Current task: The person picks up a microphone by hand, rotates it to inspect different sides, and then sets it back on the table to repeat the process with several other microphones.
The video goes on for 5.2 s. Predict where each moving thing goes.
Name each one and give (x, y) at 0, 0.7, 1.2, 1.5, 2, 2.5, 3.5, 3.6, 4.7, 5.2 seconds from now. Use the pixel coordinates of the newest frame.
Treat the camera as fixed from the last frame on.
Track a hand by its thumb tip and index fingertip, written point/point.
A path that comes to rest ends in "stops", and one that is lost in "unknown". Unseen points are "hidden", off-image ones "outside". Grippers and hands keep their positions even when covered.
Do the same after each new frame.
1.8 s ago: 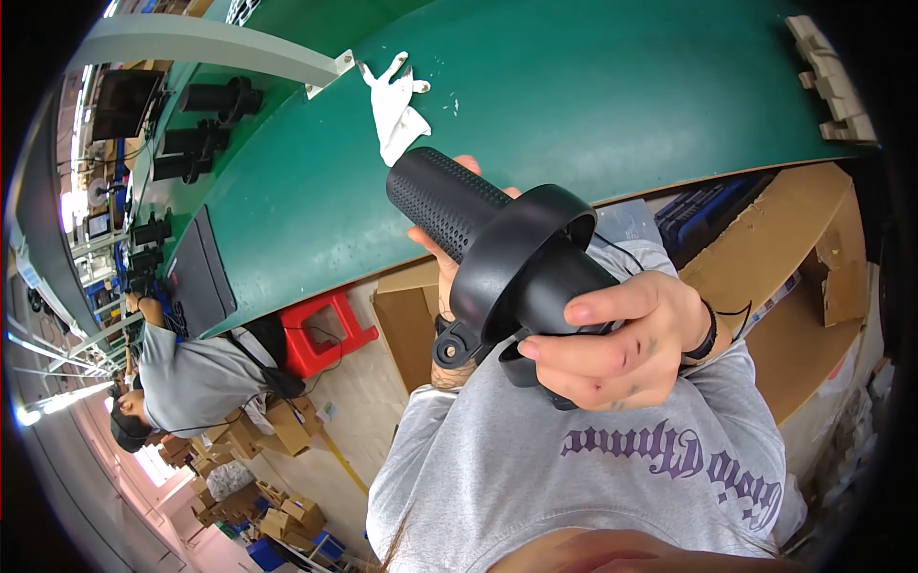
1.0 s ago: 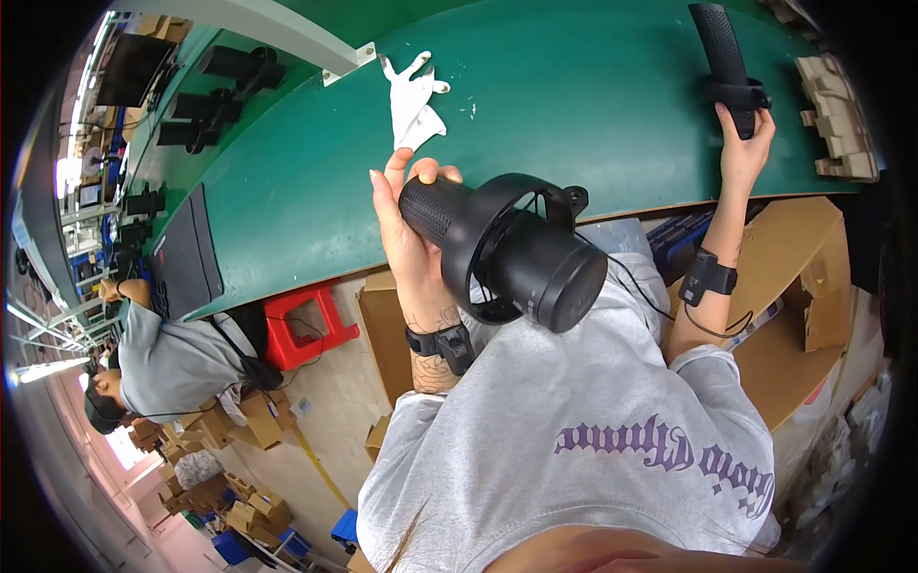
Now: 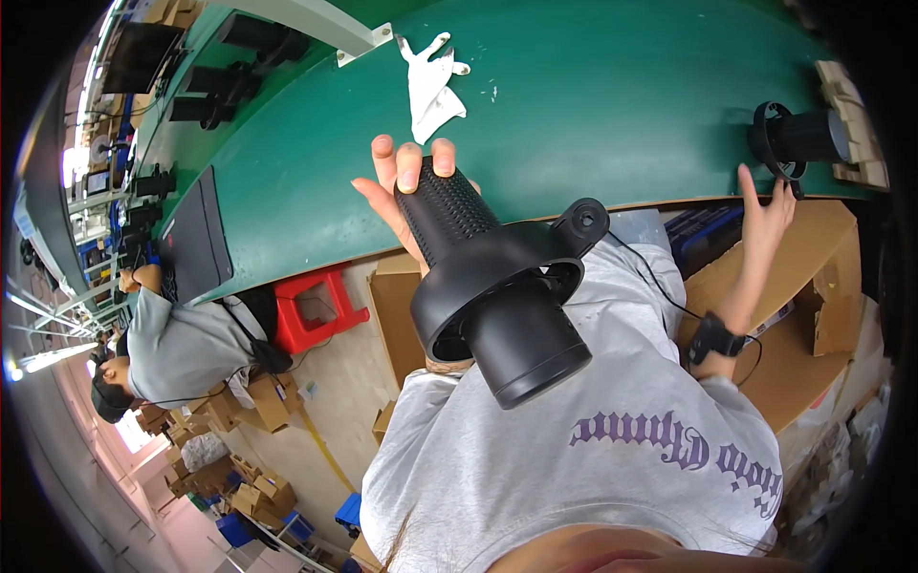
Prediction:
black microphone with shock mount: (491, 279) (514, 257) (527, 241) (534, 228) (615, 88) outside stops
black microphone with shock mount: hidden hidden hidden hidden (226, 70) (226, 70) (226, 70) (226, 70) (579, 72) (651, 165)
black microphone with shock mount: hidden hidden hidden hidden (282, 16) (282, 16) (282, 16) (282, 16) (615, 208) (652, 287)
left hand: (345, 191)/(375, 149) (390, 196)/(413, 148) (407, 167)/(473, 136) (430, 153)/(488, 118) (606, 122)/(561, 3) (331, 59)/(341, 54) (368, 46)/(374, 49) (368, 48)/(374, 50) (388, 113)/(386, 81) (624, 251)/(595, 164)
right hand: (744, 172)/(774, 172) (574, 316)/(587, 241) (576, 309)/(574, 301) (603, 295)/(589, 290) (611, 120)/(602, 58) outside (281, 4)/(229, 40) (281, 8)/(231, 38) (680, 89)/(660, 24) (699, 144)/(666, 57)

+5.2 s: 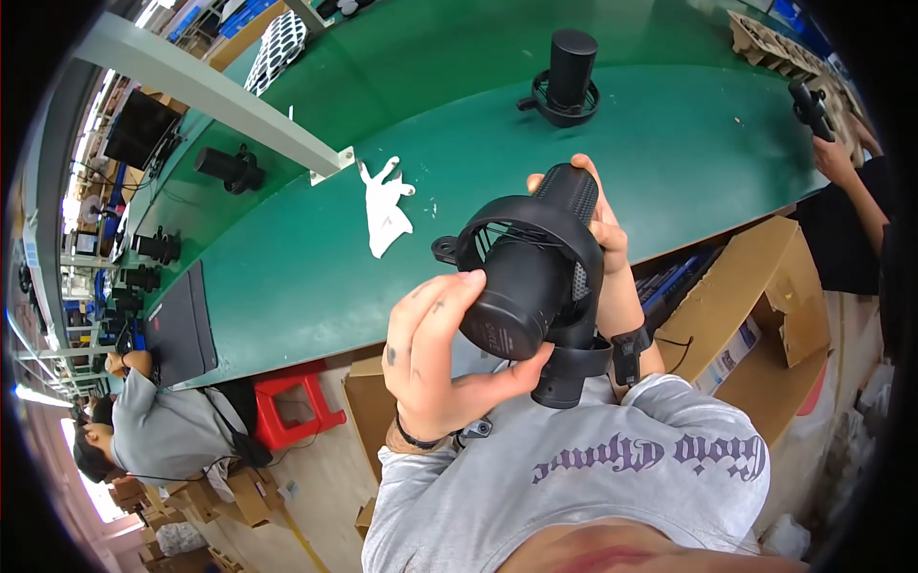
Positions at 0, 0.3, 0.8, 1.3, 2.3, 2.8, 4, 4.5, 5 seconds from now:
black microphone with shock mount: (534, 258) (547, 272) (561, 280) (560, 299) (581, 296) (633, 150) (596, 124) (573, 134) (575, 163)
black microphone with shock mount: (574, 358) (588, 367) (608, 368) (620, 362) (587, 302) (573, 279) (579, 291) (581, 304) (586, 322)
left hand: (527, 332)/(473, 270) (543, 351)/(516, 312) (541, 372)/(594, 366) (560, 414)/(582, 398) (578, 403)/(592, 384) (563, 353)/(502, 267) (571, 372)/(603, 378) (577, 396)/(593, 393) (550, 422)/(557, 419)
right hand: (595, 225)/(565, 153) (602, 228)/(559, 156) (611, 224)/(557, 155) (603, 237)/(543, 171) (618, 233)/(570, 174) (666, 181)/(631, 146) (633, 176)/(605, 161) (607, 179)/(581, 167) (588, 180)/(539, 168)

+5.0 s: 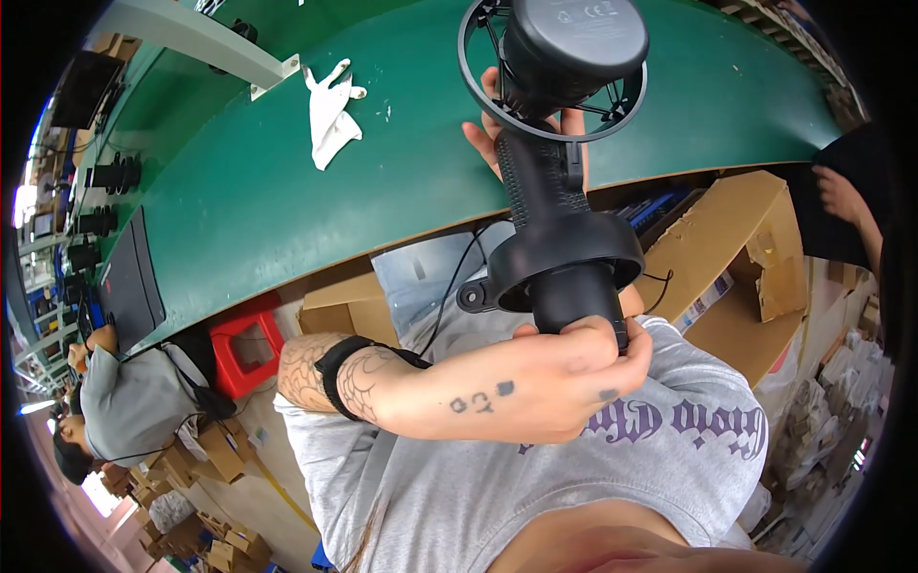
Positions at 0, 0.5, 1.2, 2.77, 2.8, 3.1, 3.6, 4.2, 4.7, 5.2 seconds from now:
black microphone with shock mount: (559, 60) (728, 132) outside outside stops
black microphone with shock mount: (562, 244) (608, 233) (674, 42) stops
black microphone with shock mount: (170, 65) (170, 65) (170, 65) (262, 13) (262, 16) (320, 5) (402, 117) (440, 136) (454, 154) (488, 141)
left hand: (525, 360)/(533, 358) (514, 366)/(558, 372) (301, 222)/(299, 188) (258, 197)/(236, 191) (258, 199)/(235, 194) (241, 210)/(225, 204) (422, 218)/(311, 143) (468, 260)/(498, 253) (511, 299)/(520, 308) (458, 275)/(497, 269)
right hand: (571, 85)/(514, 65) (741, 121)/(717, 74) outside (253, 4)/outside (259, 5)/outside outside (498, 33)/(444, 19) (473, 6)/(426, 14) (482, 6)/(422, 41) (548, 9)/(460, 20)

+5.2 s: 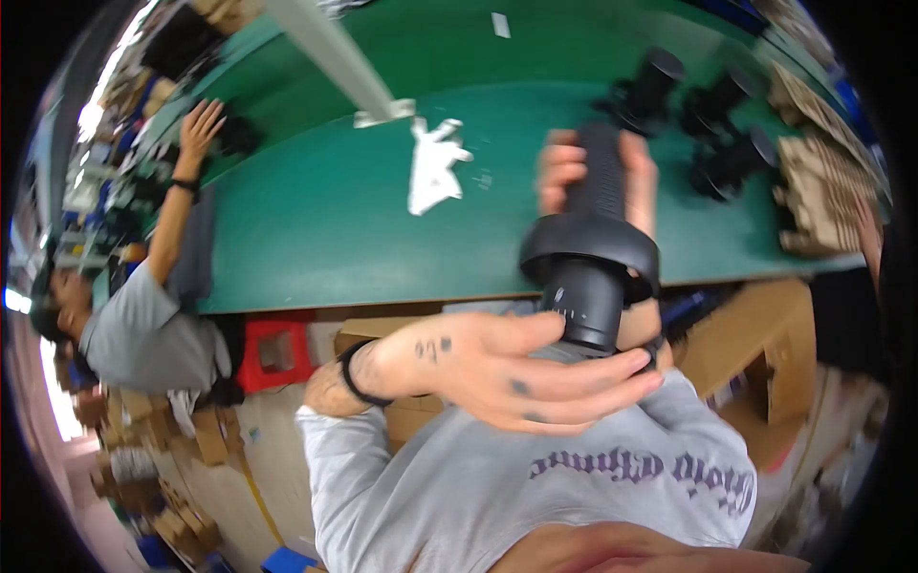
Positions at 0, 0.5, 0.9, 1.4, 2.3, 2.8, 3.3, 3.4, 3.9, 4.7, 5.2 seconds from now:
black microphone with shock mount: (591, 241) (627, 151) (631, 143) stops
black microphone with shock mount: (237, 136) (237, 136) (251, 136) (507, 268) (583, 290) (593, 294) (604, 299) (601, 298) (701, 202) (705, 186) (705, 186)
black microphone with shock mount: (191, 150) (191, 150) (191, 150) (191, 150) (191, 150) (191, 150) (191, 150) (191, 150) (191, 150) (383, 175) (577, 256)
left hand: (539, 335)/(572, 336) (249, 139)/(266, 144) (242, 158)/(247, 167) (485, 328)/(394, 289) (570, 373)/(588, 361) (581, 387)/(613, 397) (536, 374)/(565, 378) (539, 370)/(576, 374) (279, 139)/(276, 139) (370, 236)/(359, 233) (537, 339)/(491, 267)
right hand: (650, 141)/(586, 133) (611, 153)/(646, 108) (611, 246)/(651, 190) (555, 183)/(540, 194) (624, 185)/(596, 180) (629, 178)/(598, 173) (619, 176)/(587, 179) (616, 178)/(583, 182) (719, 193)/(729, 184) (588, 208)/(559, 163) (632, 213)/(586, 202)

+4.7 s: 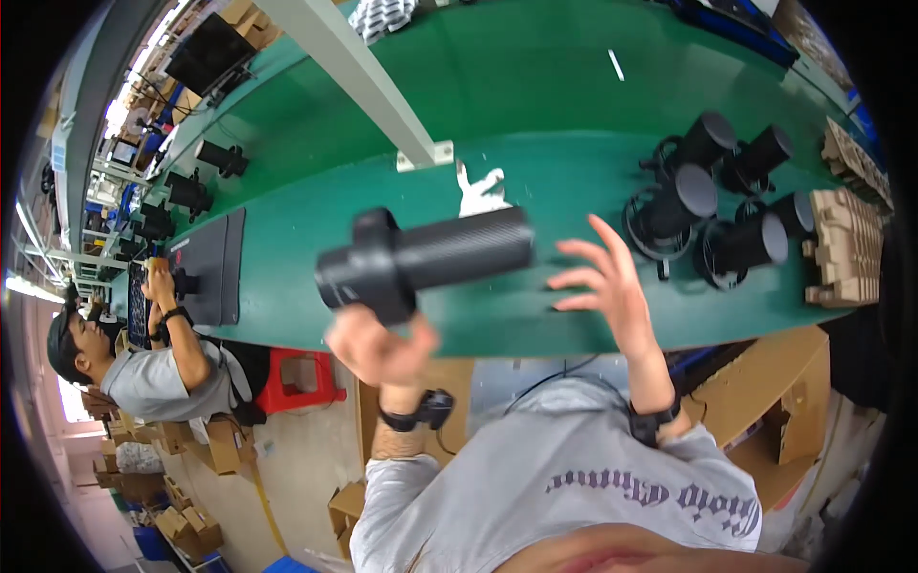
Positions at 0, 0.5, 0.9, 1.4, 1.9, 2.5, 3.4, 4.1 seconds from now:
black microphone with shock mount: (416, 261) (619, 415) (637, 425) (654, 432) (690, 426) (628, 394) (632, 376) (613, 385)
left hand: (398, 305)/(388, 305) (572, 426)/(535, 372) (590, 439)/(549, 410) (565, 496)/(538, 411) (572, 438)/(564, 431) (559, 395)/(585, 404) (592, 450)/(600, 425) (595, 435)/(547, 403)
right hand: (633, 294)/(598, 225) (673, 292)/(627, 277) (675, 283)/(623, 264) (687, 282)/(631, 266) (656, 327)/(644, 297) (627, 264)/(591, 284) (635, 246)/(605, 271) (670, 286)/(605, 251)

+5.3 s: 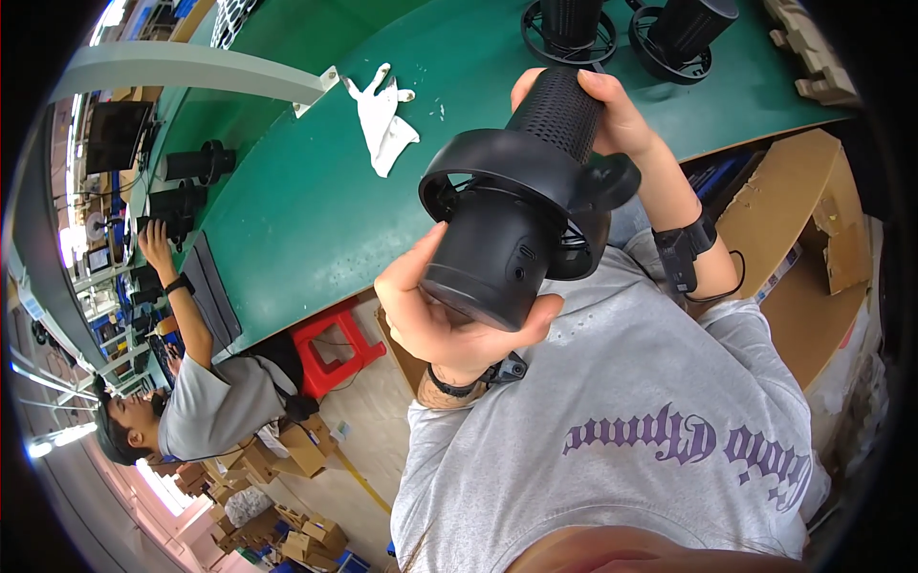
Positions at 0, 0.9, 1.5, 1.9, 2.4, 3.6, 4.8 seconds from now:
black microphone with shock mount: (516, 198) (441, 110) (447, 79) stops
black microphone with shock mount: (201, 163) (201, 163) (213, 143) (219, 189) (223, 229) (436, 310) (430, 294)
black microphone with shock mount: (175, 205) (175, 205) (175, 205) (199, 198) (337, 331) (442, 369) (431, 385)
left hand: (570, 301)/(427, 235) (446, 204)/(398, 179) (195, 123)/(185, 133) (183, 178)/(170, 180) (220, 307)/(207, 290) (324, 256)/(322, 164) (377, 237)/(329, 183)
right hand: (581, 71)/(514, 104) (486, 9)/(443, 29) (486, 124)/(500, 46) (598, 181)/(594, 132) (456, 239)/(421, 111) (569, 388)/(548, 411) (588, 402)/(578, 409)

